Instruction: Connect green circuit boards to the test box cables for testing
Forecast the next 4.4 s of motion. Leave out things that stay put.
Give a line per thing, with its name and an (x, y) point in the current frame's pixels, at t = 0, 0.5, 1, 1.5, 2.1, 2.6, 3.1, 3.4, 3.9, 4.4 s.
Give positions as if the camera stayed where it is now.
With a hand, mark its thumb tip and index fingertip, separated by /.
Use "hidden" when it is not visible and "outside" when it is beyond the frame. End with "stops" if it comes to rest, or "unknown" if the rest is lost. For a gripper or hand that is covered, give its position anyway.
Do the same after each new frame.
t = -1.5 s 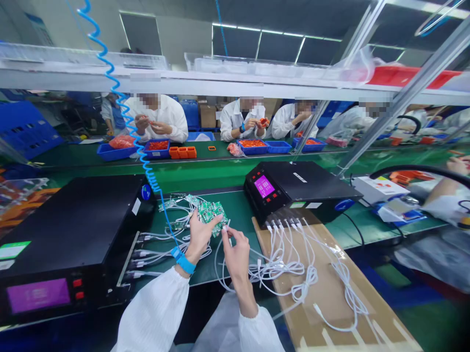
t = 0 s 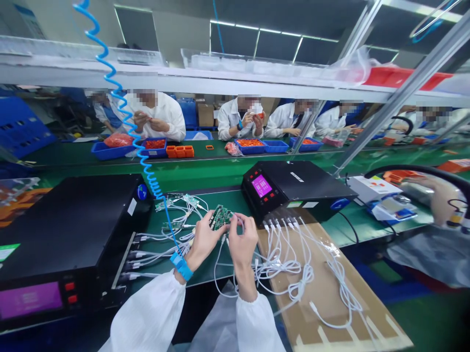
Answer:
stack of green circuit boards: (220, 217) (222, 218) (221, 220) (223, 223) (222, 223) (221, 224) (223, 227) (224, 228) (221, 226) (221, 221)
left hand: (229, 223)/(223, 216) (229, 224)/(224, 217) (228, 225)/(224, 219) (229, 226)/(231, 220) (232, 226)/(232, 224) (232, 229)/(232, 225) (231, 231)/(235, 222) (231, 233)/(239, 220) (231, 229)/(235, 221) (231, 221)/(230, 221)
right hand: (237, 216)/(234, 215) (237, 218)/(235, 217) (236, 218)/(232, 217) (237, 218)/(233, 217) (238, 218)/(237, 216) (238, 219)/(233, 219) (238, 222)/(234, 221) (240, 222)/(237, 222) (236, 224)/(238, 217) (223, 240)/(231, 229)

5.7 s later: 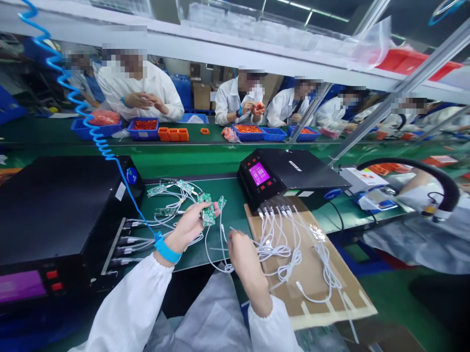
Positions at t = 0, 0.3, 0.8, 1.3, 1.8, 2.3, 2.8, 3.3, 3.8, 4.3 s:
stack of green circuit boards: (207, 210) (213, 214) (221, 218) (218, 206) (218, 200) (218, 199) (219, 200) (220, 201) (221, 200) (228, 202)
white test cable: (206, 250) (207, 252) (208, 257) (208, 257) (210, 256) (211, 257) (210, 257) (210, 258) (212, 260) (214, 224)
white test cable: (246, 238) (242, 236) (242, 236) (234, 229) (231, 231) (231, 231) (228, 233) (228, 233) (233, 234) (234, 245)
left hand: (212, 203)/(211, 203) (216, 208)/(219, 207) (226, 212)/(222, 212) (222, 202)/(222, 202) (224, 198)/(222, 196) (227, 197)/(221, 197) (228, 203)/(222, 196) (230, 205)/(224, 198) (227, 197)/(227, 199) (239, 199)/(236, 203)
right hand: (235, 240)/(228, 240) (235, 247)/(227, 240) (234, 246)/(228, 243) (233, 235)/(230, 228) (231, 230)/(226, 234) (231, 230)/(227, 232) (228, 233)/(227, 238) (228, 232)/(226, 238) (233, 235)/(227, 232) (248, 219)/(249, 210)

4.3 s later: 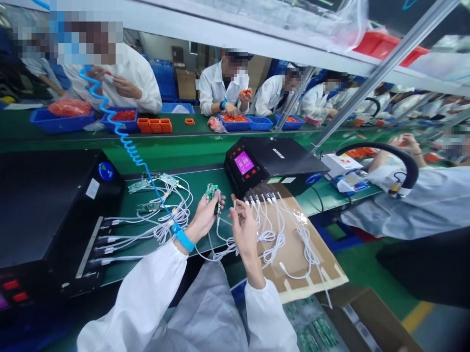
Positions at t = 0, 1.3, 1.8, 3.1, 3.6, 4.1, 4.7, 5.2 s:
stack of green circuit boards: (212, 193) (226, 198) (224, 199) hidden (220, 194) (225, 203) (228, 206) (231, 209)
green circuit board: (219, 205) (231, 213) (228, 216) (223, 207) hidden hidden hidden hidden
left hand: (223, 189)/(220, 194) (238, 198)/(234, 198) (237, 201)/(235, 202) unknown
right hand: (233, 209)/(234, 200) (241, 207)/(238, 204) (239, 207)/(235, 206) (220, 224)/(219, 226) (226, 223)/(224, 223) (245, 227)/(235, 226) (243, 248)/(239, 243) (251, 249)/(246, 245)

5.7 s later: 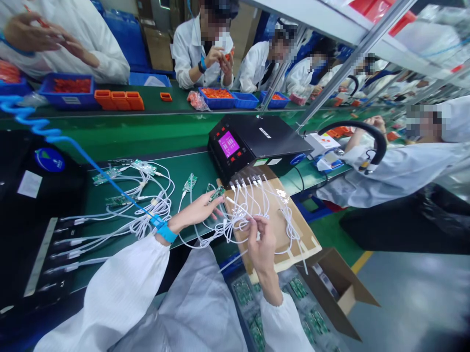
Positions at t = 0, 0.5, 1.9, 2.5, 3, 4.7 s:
stack of green circuit boards: (217, 195) (213, 193) (217, 191) (218, 192) (214, 189) (228, 187)
white test cable: (248, 217) (263, 197) (226, 211) (227, 212) (228, 210) (228, 223)
left hand: (225, 196)/(224, 199) (221, 197)/(217, 198) (217, 177)/(219, 178) (216, 179)/(219, 180) (216, 183)/(219, 182) (227, 182)/(237, 190)
right hand: (252, 222)/(251, 219) (269, 207)/(267, 204) (232, 222)/(225, 216) (233, 225)/(224, 216) (234, 221)/(227, 215) (237, 191)/(234, 187)

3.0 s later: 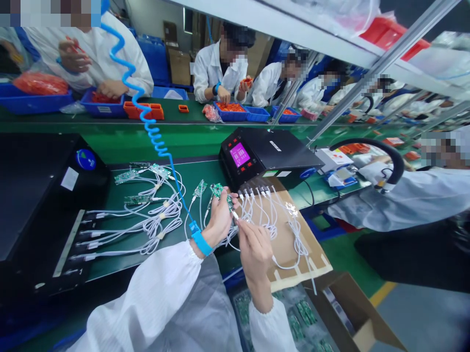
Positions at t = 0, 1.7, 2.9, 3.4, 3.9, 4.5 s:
stack of green circuit boards: (224, 196) (237, 195) (230, 187) (230, 188) stops
white test cable: (236, 217) (236, 229) (228, 229) (228, 230) stops
left hand: (226, 190)/(229, 189) (237, 189)/(246, 199) (238, 180)/(238, 194) (249, 185)/(236, 196) (246, 186)/(233, 195) (247, 185)/(231, 194)
right hand: (241, 228)/(236, 221) (246, 199)/(243, 195) (243, 202)/(241, 201) (241, 202)/(239, 201) stops

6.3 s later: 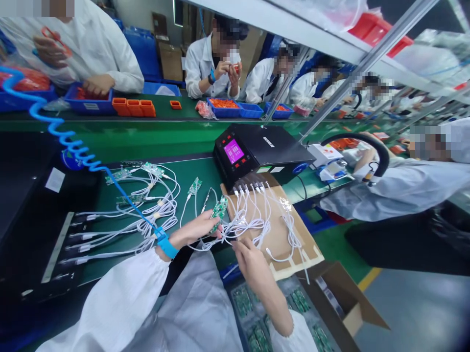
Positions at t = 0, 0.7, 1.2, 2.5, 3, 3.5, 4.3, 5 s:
stack of green circuit boards: (219, 210) (218, 204) (224, 204) (225, 210) (229, 213) (234, 211) (245, 222) (250, 228)
white test cable: (239, 244) (251, 246) (238, 242) (242, 237) (246, 238) (248, 246) (251, 256) hidden
left hand: (225, 218)/(219, 222) (230, 208)/(227, 210) (244, 208)/(234, 207) (233, 210)/(231, 209) (238, 213)/(233, 211) (242, 211)/(239, 211) (254, 227)/(255, 220) (258, 232)/(256, 229)
right hand: (236, 247)/(229, 246) (249, 253)/(245, 255) (240, 253)/(236, 245) (246, 244)/(244, 240) (249, 243)/(248, 240) (256, 285)/(242, 274) (263, 221)/(261, 217) (259, 223)/(261, 219)

